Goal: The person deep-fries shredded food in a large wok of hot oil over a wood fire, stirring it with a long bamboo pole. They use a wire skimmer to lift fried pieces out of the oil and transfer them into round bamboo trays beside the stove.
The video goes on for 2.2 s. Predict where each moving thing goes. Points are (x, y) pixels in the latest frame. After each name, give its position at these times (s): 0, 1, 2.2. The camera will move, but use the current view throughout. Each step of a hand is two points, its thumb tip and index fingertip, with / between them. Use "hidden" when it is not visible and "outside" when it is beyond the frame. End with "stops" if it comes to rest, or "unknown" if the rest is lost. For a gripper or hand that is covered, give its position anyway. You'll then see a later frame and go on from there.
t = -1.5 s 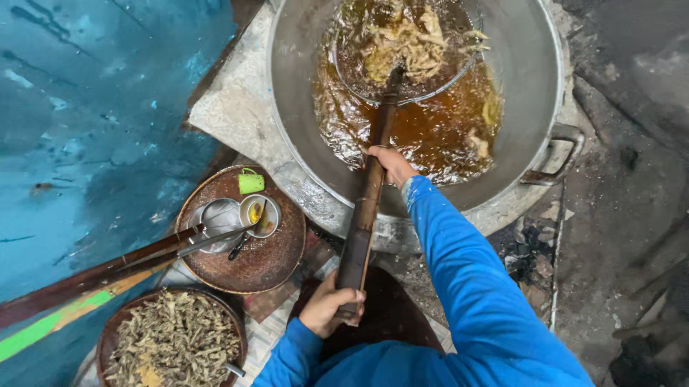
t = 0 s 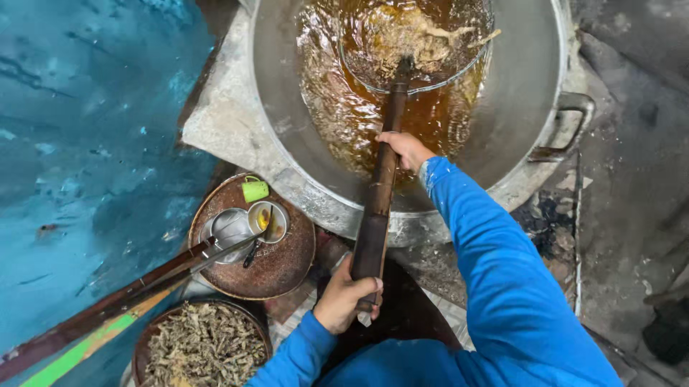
wire skimmer with long bamboo handle: (388, 148) (346, 227) (315, 192)
left hand: (379, 284)/(373, 260) outside/(273, 359) outside/(279, 350)
right hand: (371, 134)/(373, 143) (345, 184)/(338, 193) (295, 208)/(301, 211)

